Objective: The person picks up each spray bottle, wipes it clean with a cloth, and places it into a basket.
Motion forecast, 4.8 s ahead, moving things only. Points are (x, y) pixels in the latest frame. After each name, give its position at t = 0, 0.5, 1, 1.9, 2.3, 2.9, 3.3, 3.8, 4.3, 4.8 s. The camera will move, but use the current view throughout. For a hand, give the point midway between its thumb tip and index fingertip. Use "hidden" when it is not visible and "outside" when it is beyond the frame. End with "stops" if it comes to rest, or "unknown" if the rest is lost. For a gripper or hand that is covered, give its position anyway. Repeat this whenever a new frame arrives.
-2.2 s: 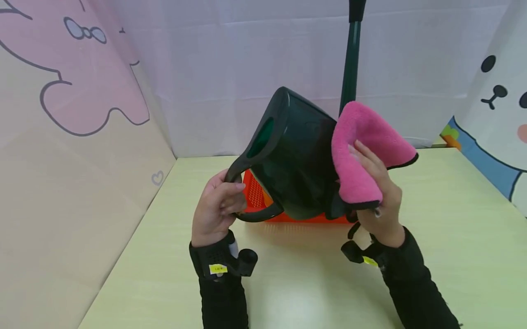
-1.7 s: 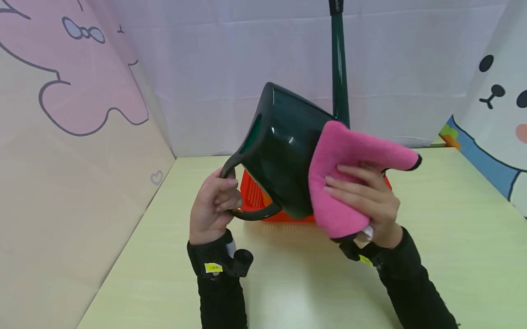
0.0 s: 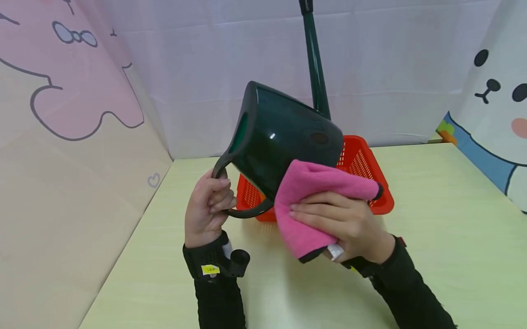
dark green watering can: (287, 143) (281, 139) (294, 154) (284, 143) (295, 155) (294, 137) (303, 142) (304, 163) (302, 133) (293, 141)
pink cloth with black trim: (317, 196) (308, 192) (311, 188) (317, 181) (367, 153) (311, 187) (305, 194) (369, 149) (311, 185) (324, 176)
left hand: (221, 187) (218, 185) (224, 192) (223, 185) (225, 192) (233, 188) (239, 188) (243, 192) (243, 190) (250, 190)
right hand: (297, 234) (289, 221) unknown

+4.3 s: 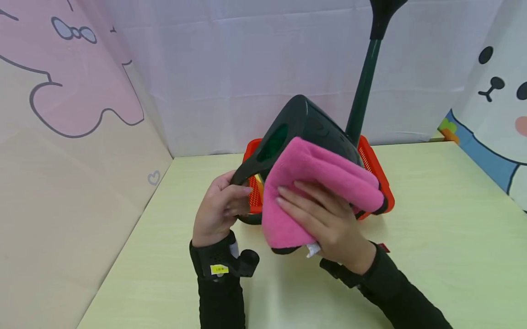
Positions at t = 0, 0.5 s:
dark green watering can: (305, 133) (295, 140)
pink cloth with black trim: (313, 185) (327, 176)
right hand: (282, 212) (296, 203)

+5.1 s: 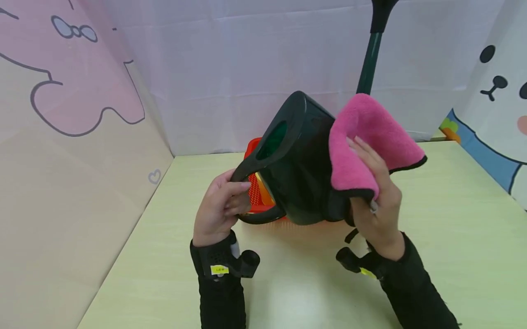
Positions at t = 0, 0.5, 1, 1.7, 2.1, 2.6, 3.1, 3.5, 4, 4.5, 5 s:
dark green watering can: (301, 159) (300, 158) (307, 146) (305, 158) (289, 147) (301, 133) (300, 156) (279, 142) (280, 125) (299, 155) (286, 149)
pink cloth with black trim: (367, 148) (364, 149) (298, 199) (373, 148) (337, 174) (300, 188) (370, 141) (327, 171) (303, 180) (374, 141) (351, 156)
left hand: (245, 184) (245, 182) (242, 181) (244, 186) (241, 185) (237, 184) (236, 190) (230, 186) (225, 183) (230, 190) (226, 188)
right hand: (348, 166) (340, 167) (266, 220) (363, 158) (306, 199) (274, 216) (362, 159) (294, 203) (282, 212) (370, 155) (318, 183)

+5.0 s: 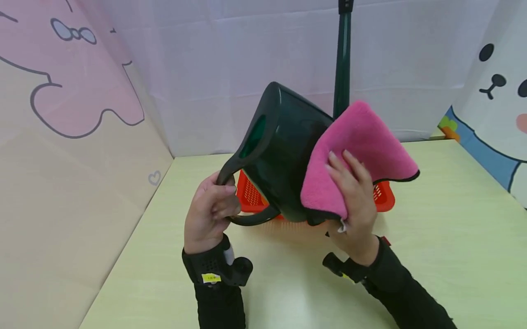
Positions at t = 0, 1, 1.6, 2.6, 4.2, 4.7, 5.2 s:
dark green watering can: (288, 151) (292, 152) (284, 152) (301, 158) (306, 162) (291, 130) (292, 137)
pink cloth with black trim: (352, 157) (359, 153) (346, 153) (372, 150) hidden (315, 179) (331, 170)
left hand: (229, 190) (232, 191) (232, 183) (238, 189) (246, 190) (243, 184) (252, 185)
right hand: (320, 184) (336, 175) (321, 175) (359, 162) unknown

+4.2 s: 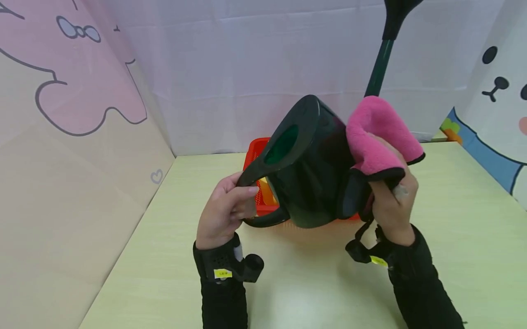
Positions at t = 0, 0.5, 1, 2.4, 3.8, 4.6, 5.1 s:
dark green watering can: (311, 163) (297, 130) (297, 138) (295, 162) (290, 128) (293, 157) (293, 143)
pink cloth with black trim: hidden (320, 180) (336, 170) (346, 162) (317, 174) (349, 154) (294, 195)
left hand: (251, 189) (249, 183) (257, 184) (269, 185) (247, 180) (239, 181) (232, 177)

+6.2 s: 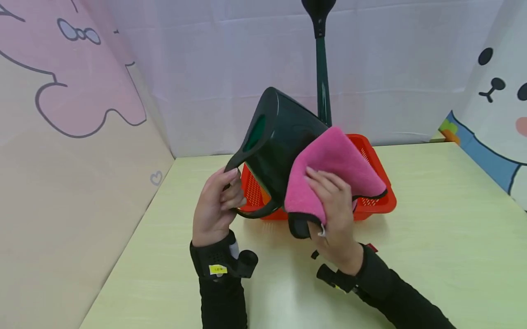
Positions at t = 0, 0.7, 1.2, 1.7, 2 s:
dark green watering can: (283, 146) (290, 149) (305, 160) (302, 141) (301, 139)
pink cloth with black trim: (329, 174) (333, 176) (369, 154) (310, 194) (322, 187)
left hand: (233, 179) (245, 177) (247, 183) stops
right hand: (304, 194) (309, 193) (355, 159) (282, 217) (287, 217)

